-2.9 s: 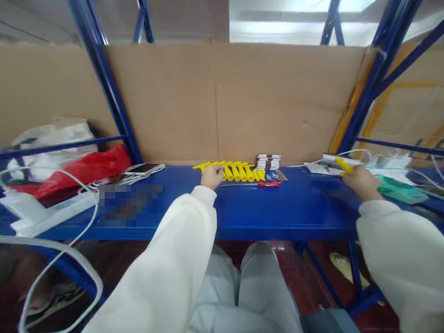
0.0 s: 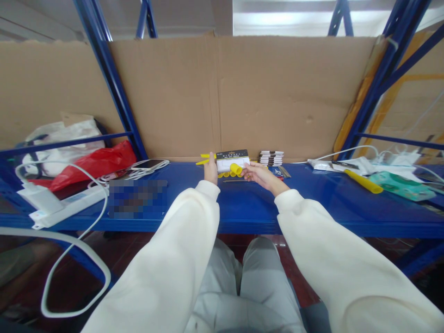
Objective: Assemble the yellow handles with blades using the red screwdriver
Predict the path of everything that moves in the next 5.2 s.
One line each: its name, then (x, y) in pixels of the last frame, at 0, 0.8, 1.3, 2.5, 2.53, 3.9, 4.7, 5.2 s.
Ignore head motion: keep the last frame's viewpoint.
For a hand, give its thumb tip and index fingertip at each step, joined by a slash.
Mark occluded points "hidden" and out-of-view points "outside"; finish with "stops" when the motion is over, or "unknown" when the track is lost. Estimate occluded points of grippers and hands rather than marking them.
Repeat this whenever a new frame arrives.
yellow T-shaped handle: (213, 163) (211, 162) (215, 164) (225, 166) (225, 166) (218, 179) (218, 183) (232, 187)
black and white card sleeve: (233, 161) (230, 175) (256, 157) (266, 151) (266, 151) (271, 149) stops
left hand: (211, 149)/(221, 156) (222, 156)/(218, 154) (219, 163)/(211, 153) (229, 165)/(224, 155) (229, 165)/(224, 155) (226, 172)/(227, 170) (228, 178)/(230, 174) (245, 181)/(246, 165)
right hand: (240, 163)/(242, 167) (237, 168)/(241, 171) (264, 154)/(266, 151) (275, 150)/(274, 148) (275, 150)/(274, 148) (265, 185)/(266, 182) (266, 184)/(267, 180) (247, 166)/(246, 167)

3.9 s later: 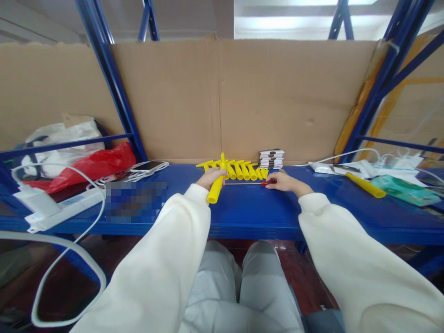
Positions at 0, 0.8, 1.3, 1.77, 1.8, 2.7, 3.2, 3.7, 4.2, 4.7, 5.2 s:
yellow T-shaped handle: (219, 181) (218, 186) (232, 190) (234, 189) (234, 189) (236, 188) (236, 188) (236, 187) (237, 187) (234, 188) (232, 188)
left hand: (227, 174)/(227, 173) (228, 180)/(230, 177) (245, 184)/(247, 168) (246, 183)/(248, 167) (246, 183)/(249, 167) (248, 183)/(250, 169) (248, 183)/(251, 169) (248, 183)/(251, 168) (249, 183)/(251, 168) (247, 181)/(246, 168) (243, 181)/(242, 168)
right hand: (266, 188)/(267, 185) (266, 187)/(268, 183) (248, 169)/(247, 169) (248, 168)/(243, 162) (248, 168)/(243, 162) (250, 171)/(247, 162) (250, 174)/(247, 162) (250, 172)/(248, 163) (251, 175)/(248, 163) (255, 171)/(254, 165) (280, 164)/(272, 163)

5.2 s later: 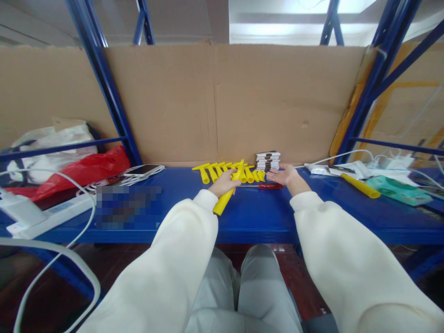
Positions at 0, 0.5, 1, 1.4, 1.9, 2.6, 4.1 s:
red screwdriver: (262, 187) (262, 187) (262, 187) (263, 187) (264, 185) (283, 157) (272, 166)
left hand: (240, 185)/(238, 171) (239, 185)/(238, 171) (239, 183)/(240, 178) (233, 178)/(228, 167) (230, 179)/(224, 167) stops
right hand: (276, 166)/(268, 166) (281, 157)/(276, 153) (275, 160)/(275, 158) (265, 186)/(265, 184) (264, 188)/(265, 184) (282, 161)/(283, 159) (274, 168)/(275, 166)

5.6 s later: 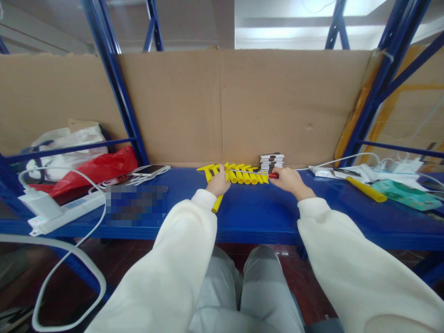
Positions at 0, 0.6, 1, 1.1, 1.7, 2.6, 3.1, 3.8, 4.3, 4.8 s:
right hand: (272, 177)/(272, 176) (271, 180)/(271, 178) (271, 182)/(270, 182) (271, 182)/(271, 181) (271, 184)/(271, 183) (272, 184)/(272, 182) (273, 185)/(272, 182) stops

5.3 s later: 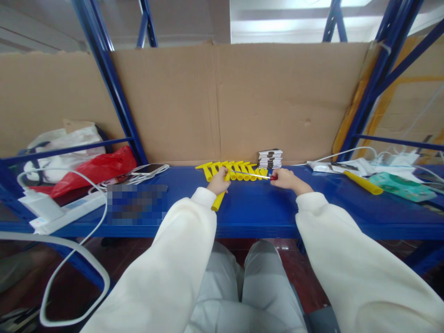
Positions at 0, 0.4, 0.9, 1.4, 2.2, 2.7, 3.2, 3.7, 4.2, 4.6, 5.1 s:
yellow T-shaped handle: (221, 189) (221, 189) (221, 189) (221, 189) (221, 189) (221, 189) (226, 191) (233, 192) stops
red screwdriver: (272, 178) (272, 177) (272, 178) (272, 178) (272, 179) (272, 180) (262, 186) hidden hidden hidden hidden
left hand: (229, 183)/(230, 172) (228, 183)/(231, 172) (228, 183)/(230, 172) (228, 183)/(230, 172) (228, 183)/(231, 172) (229, 183)/(230, 172) (237, 183)/(240, 171) (243, 185)/(249, 175) (245, 187)/(250, 174) stops
right hand: (273, 181)/(272, 181) (273, 182)/(271, 180) (273, 181)/(271, 180) (273, 183)/(271, 182) (274, 183)/(272, 182) (275, 184)/(273, 184) (259, 182)/(255, 180) (246, 174)/(251, 177) (249, 175)/(252, 176) stops

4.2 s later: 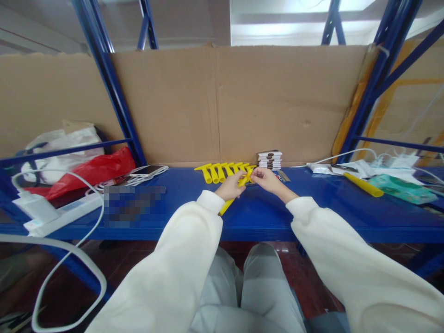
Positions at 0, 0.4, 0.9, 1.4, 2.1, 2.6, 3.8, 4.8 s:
yellow T-shaped handle: (233, 193) (234, 193) (233, 193) (233, 194) (233, 193) (232, 194) (233, 193) (268, 178)
left hand: (244, 189)/(249, 175) (245, 189)/(249, 175) (247, 189)/(250, 175) (246, 189)/(250, 176) (244, 188)/(246, 173) (245, 190)/(248, 175) (245, 190)/(248, 177) (275, 170)/(276, 168)
right hand: (248, 176)/(252, 178) (252, 178)/(252, 180) (250, 175)/(252, 179) (248, 177)/(254, 179) (259, 178)/(260, 177) (275, 174)/(274, 175) (281, 177)/(279, 178) (283, 178)/(279, 178)

